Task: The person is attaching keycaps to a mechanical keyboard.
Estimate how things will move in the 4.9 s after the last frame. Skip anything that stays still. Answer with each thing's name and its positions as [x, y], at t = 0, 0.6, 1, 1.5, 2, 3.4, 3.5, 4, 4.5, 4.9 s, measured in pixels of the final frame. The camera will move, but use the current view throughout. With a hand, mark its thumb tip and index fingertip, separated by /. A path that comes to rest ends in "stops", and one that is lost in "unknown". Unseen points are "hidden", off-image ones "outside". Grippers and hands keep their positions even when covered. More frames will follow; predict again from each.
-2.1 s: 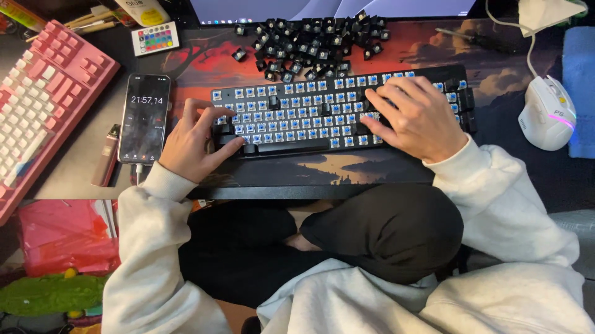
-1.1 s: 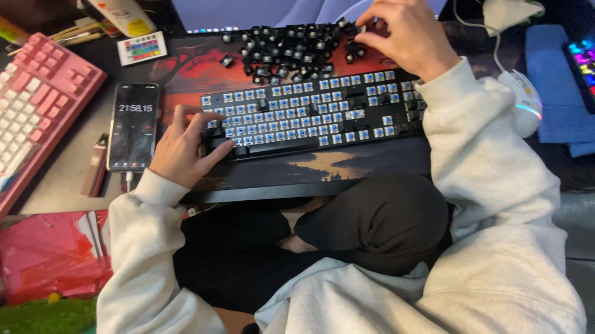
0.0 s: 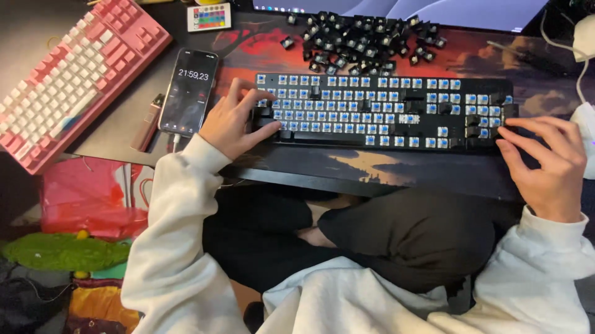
small black keycap: [497, 133] [511, 138] hidden hidden hidden hidden hidden hidden hidden hidden
small black keycap: hidden hidden hidden [388, 59] [406, 54] [412, 75] [411, 78] [410, 81] [409, 84] [398, 92]
right hand: [503, 141]/[504, 134] [506, 143]/[508, 138] [452, 97]/[460, 87] [384, 64]/[391, 52] [398, 63]/[400, 44] [404, 84]/[409, 68] [402, 84]/[412, 70] [399, 88]/[415, 74] [403, 94]/[399, 78] [395, 105]/[388, 81]

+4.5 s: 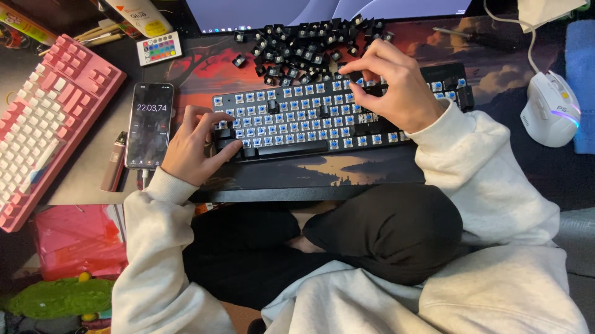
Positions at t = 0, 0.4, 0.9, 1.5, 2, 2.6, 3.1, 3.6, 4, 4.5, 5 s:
small black keycap: [355, 76] [340, 88] [299, 128] hidden hidden [297, 139] [312, 136] [310, 143] stops
left hand: [239, 147]/[226, 117] [242, 141]/[230, 119] [288, 132]/[287, 117] [311, 138]/[298, 119] [280, 113]/[294, 102] [271, 118]/[294, 98] [301, 150]/[302, 123] [302, 154]/[305, 129] [298, 152]/[307, 134] [302, 155]/[302, 138] [266, 127]/[268, 130]
right hand: [353, 86]/[344, 72] [341, 101]/[328, 79] [310, 133]/[305, 125] [309, 167]/[309, 136] [310, 144]/[318, 122] [307, 153]/[302, 129] [318, 150]/[322, 122] [317, 159]/[321, 129] [315, 162]/[321, 128] [314, 158]/[316, 134] [309, 157]/[314, 134]

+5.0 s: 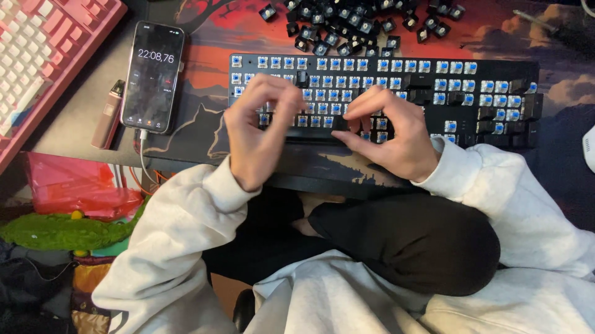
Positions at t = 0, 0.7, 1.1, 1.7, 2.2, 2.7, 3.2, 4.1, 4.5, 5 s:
small black keycap: [340, 123] [373, 83] [399, 71] [402, 68] [374, 113] [376, 110] [377, 107] [378, 101] stops
small black keycap: hidden hidden hidden hidden hidden hidden [460, 36] [460, 36] [455, 20] [454, 19]
left hand: [295, 97]/[296, 101] [322, 135]/[333, 104] [329, 142]/[340, 106] [340, 146]/[355, 106] [342, 146]/[358, 108] [349, 146]/[369, 106] [357, 147]/[375, 107] [306, 123]/[308, 60] [289, 144]/[276, 37] [291, 143]/[276, 39]
right hand: [338, 139]/[352, 115] [377, 93]/[389, 79] [405, 77]/[423, 62] [404, 77]/[422, 64] [382, 122]/[387, 104] [382, 121]/[385, 106] [390, 111]/[396, 98] [463, 34]/[481, 8] [451, 21]/[458, 2] [448, 22]/[455, 1]

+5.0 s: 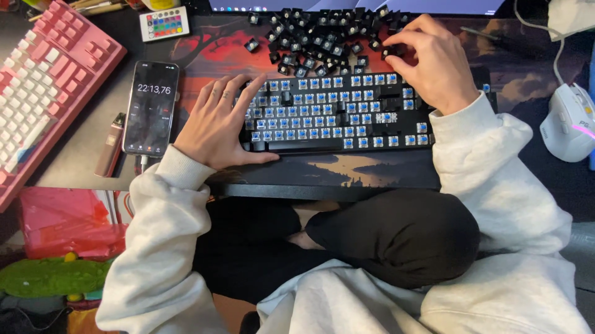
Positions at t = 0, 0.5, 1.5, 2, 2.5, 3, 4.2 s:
small black keycap: [390, 52] [391, 55] [389, 62] [390, 71] [504, 40] [500, 84] [490, 91]
left hand: [277, 159]/[258, 75] [278, 160]/[261, 81] [279, 158]/[262, 80] [278, 158]/[260, 80] [282, 153]/[271, 76] [281, 154]/[267, 76] [283, 155]/[263, 77]
right hand: [389, 58]/[390, 42] [392, 67]/[402, 53] [381, 74]/[396, 58] [375, 89]/[386, 63] [494, 55]/[510, 39] [489, 97]/[499, 83] [491, 92]/[496, 81]

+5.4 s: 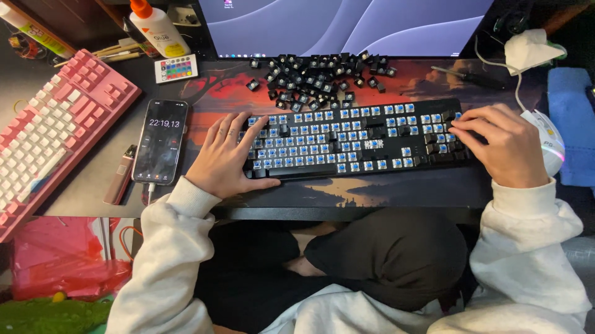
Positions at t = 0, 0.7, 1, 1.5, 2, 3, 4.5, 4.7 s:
long black keycap: hidden hidden hidden hidden hidden hidden [368, 134] [374, 145]
right hand: [453, 131]/[458, 125] [449, 136]/[456, 131] [443, 100]/[448, 107] [350, 80]/[346, 60] [325, 89]/[324, 74] [330, 100]/[337, 87] [373, 143]/[369, 133] [380, 154]/[374, 145]

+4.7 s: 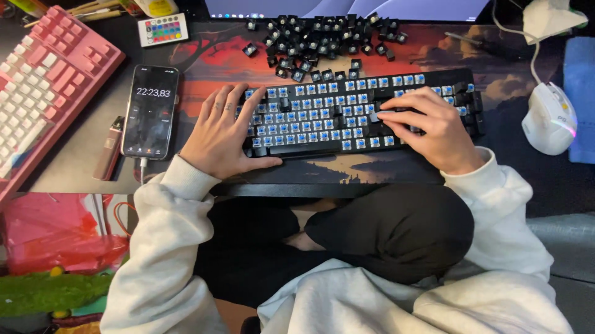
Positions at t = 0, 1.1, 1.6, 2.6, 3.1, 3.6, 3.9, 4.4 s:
long black keycap: [381, 116] [383, 130] stops
small black keycap: hidden [391, 58] [388, 53] [426, 37] [438, 60] [411, 140] [407, 141] [405, 141]
right hand: [387, 126]/[382, 116] [385, 127]/[387, 115] [394, 60]/[395, 48] [439, 35]/[426, 36] [435, 76]/[431, 56] [413, 149]/[412, 131] [407, 153]/[405, 136] [408, 150]/[405, 136]

